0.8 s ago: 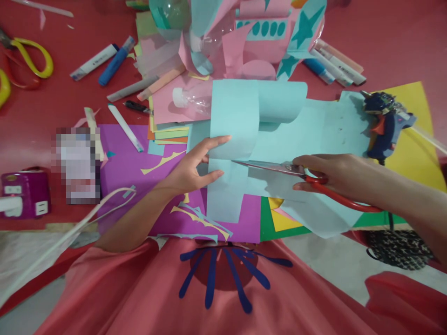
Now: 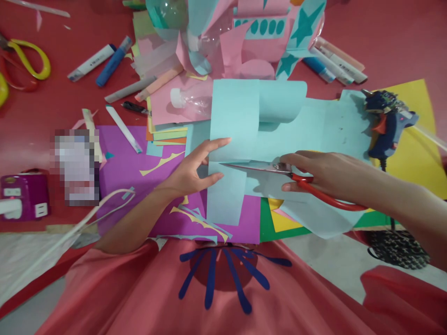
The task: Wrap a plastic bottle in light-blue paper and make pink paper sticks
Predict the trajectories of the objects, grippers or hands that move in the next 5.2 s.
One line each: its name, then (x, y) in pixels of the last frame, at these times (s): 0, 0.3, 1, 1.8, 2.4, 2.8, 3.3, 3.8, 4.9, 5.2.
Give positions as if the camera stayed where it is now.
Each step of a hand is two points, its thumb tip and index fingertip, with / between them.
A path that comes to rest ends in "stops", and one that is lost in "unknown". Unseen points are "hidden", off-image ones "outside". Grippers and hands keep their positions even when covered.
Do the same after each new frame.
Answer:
scissors with red and yellow handles: (285, 170) (285, 171) (276, 169) (275, 169) (273, 169) (274, 169) (302, 153) (307, 147) stops
long light-blue paper strip: (235, 124) (233, 123) (234, 123) (233, 122) (236, 121) (235, 120) (220, 104) (237, 188) (225, 167) (224, 178)
left hand: (218, 175)/(229, 141) (218, 174)/(230, 140) (220, 175)/(231, 140) (220, 175)/(232, 140) (219, 175)/(231, 140) (219, 174)/(230, 139) (209, 145)/(212, 130) (228, 189)/(232, 169) (218, 151)/(209, 139) (223, 156)/(218, 147)
right hand: (279, 185)/(277, 171) (279, 186)/(278, 172) (270, 185)/(270, 172) (271, 182)/(271, 171) (267, 184)/(269, 171) (270, 184)/(270, 170) (315, 163)/(307, 148) (264, 186)/(253, 169) (261, 125)/(264, 134) (234, 152)/(235, 141)

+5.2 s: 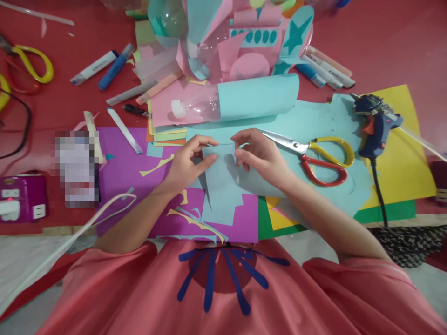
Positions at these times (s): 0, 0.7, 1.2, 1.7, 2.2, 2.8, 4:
left hand: (221, 156)/(217, 148) (223, 151)/(232, 151) (230, 154)/(229, 145) (229, 156)/(228, 152) (228, 153)/(228, 148) (229, 153)/(229, 151) (224, 149)/(222, 147)
right hand: (232, 152)/(233, 142) (234, 145)/(229, 151) (230, 152)/(227, 149) (230, 154)/(229, 153) (232, 154)/(228, 152) (233, 154)/(228, 153) (236, 148)/(235, 151)

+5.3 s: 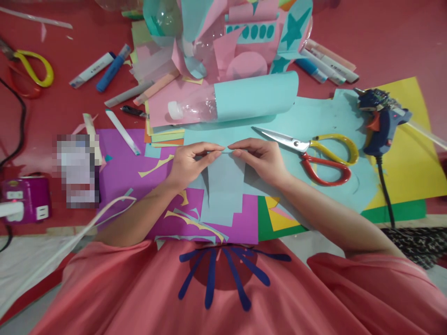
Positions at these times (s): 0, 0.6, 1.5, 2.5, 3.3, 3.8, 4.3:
right hand: (232, 153)/(226, 153) (233, 151)/(227, 150) (238, 157)/(230, 160) (230, 155)/(231, 161) (233, 152)/(231, 154) (235, 152)/(233, 153) (234, 151)/(237, 156)

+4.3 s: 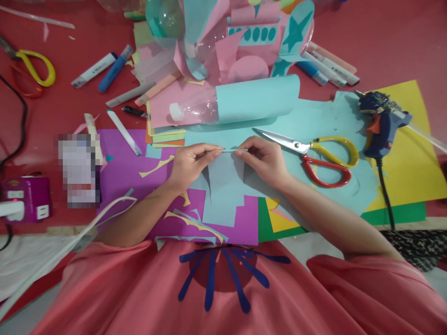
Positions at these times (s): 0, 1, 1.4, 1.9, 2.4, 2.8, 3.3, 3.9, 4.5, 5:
long light-blue paper strip: (227, 176) (228, 180) (225, 179) (229, 180) (228, 179) (224, 167) (183, 138) (189, 140) (195, 135) (204, 144)
left hand: (223, 151)/(224, 150) (226, 158)/(229, 154) (224, 157)/(227, 154) (228, 157)/(229, 155) (227, 158)/(229, 154) (211, 139)/(215, 135) (149, 104)/(155, 118) (160, 107)/(160, 121) (166, 108)/(161, 124) (177, 113)/(175, 123)
right hand: (234, 152)/(238, 157) (234, 158)/(233, 159) (230, 160)/(231, 153) (230, 156)/(231, 159) (231, 158)/(230, 158) (231, 159)/(229, 136) (263, 130)/(259, 124) (258, 132)/(252, 133) (253, 136)/(247, 138) (235, 162)/(231, 158)

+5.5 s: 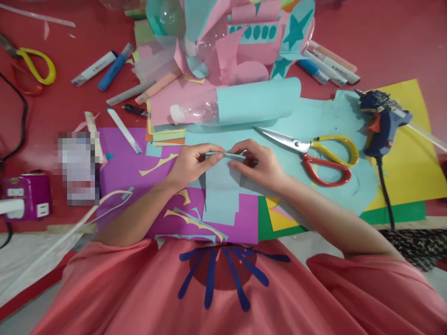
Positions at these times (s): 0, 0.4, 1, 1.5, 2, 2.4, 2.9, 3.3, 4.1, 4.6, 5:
long light-blue paper strip: (223, 174) (226, 181) (220, 186) (207, 164) (216, 179) (221, 168) (226, 176) (227, 179) (236, 190) (240, 156) (247, 153)
short light-blue paper piece: (220, 212) (220, 212) (220, 212) (220, 212) (212, 201) (216, 198) (221, 196) hidden hidden hidden hidden
left hand: (226, 155)/(227, 156) (229, 159)/(225, 162) (229, 160)/(210, 167) (202, 133)/(188, 149) (217, 155)/(209, 160) (223, 151)/(216, 143) (218, 151)/(223, 147) (220, 149)/(221, 149) (226, 165)/(217, 172) (217, 176)/(221, 176) (236, 188)/(233, 191)
right hand: (229, 163)/(231, 156) (232, 159)/(230, 161) (230, 160)/(237, 167) (225, 182)/(232, 163) (236, 157)/(235, 152) (230, 154)/(232, 152) (236, 151)/(231, 148) (236, 150)/(233, 149) (230, 163)/(230, 161) (250, 137)/(249, 126) (252, 125)/(250, 138)

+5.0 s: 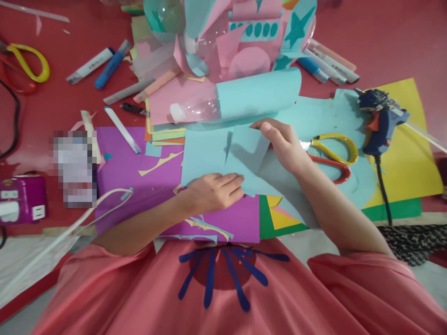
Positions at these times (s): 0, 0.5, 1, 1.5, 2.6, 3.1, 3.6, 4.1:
long light-blue paper strip: (248, 153) (236, 157) (235, 155) (235, 155) (234, 155) (235, 158) (235, 169) (235, 169)
plastic bottle wrapped in light-blue paper: (237, 99) (237, 97) (235, 90) (235, 88) (234, 89) (236, 104) stops
black pen: (136, 110) (136, 110) (136, 110) (136, 110) (136, 110) (136, 110) (127, 109) (230, 89)
left hand: (237, 187)/(235, 191) (236, 186)/(236, 189) (235, 186)/(234, 189) (237, 188)/(241, 183) (232, 197)/(243, 184) (243, 201)/(245, 184) (243, 203)/(245, 183) (231, 193)/(244, 185)
right hand: (254, 124)/(251, 137) (237, 133)/(235, 136) (240, 130)/(237, 134) (244, 128)/(239, 133) (242, 128)/(238, 133) (235, 128)/(232, 134) (115, 117)/(116, 108) (224, 111)/(241, 121)

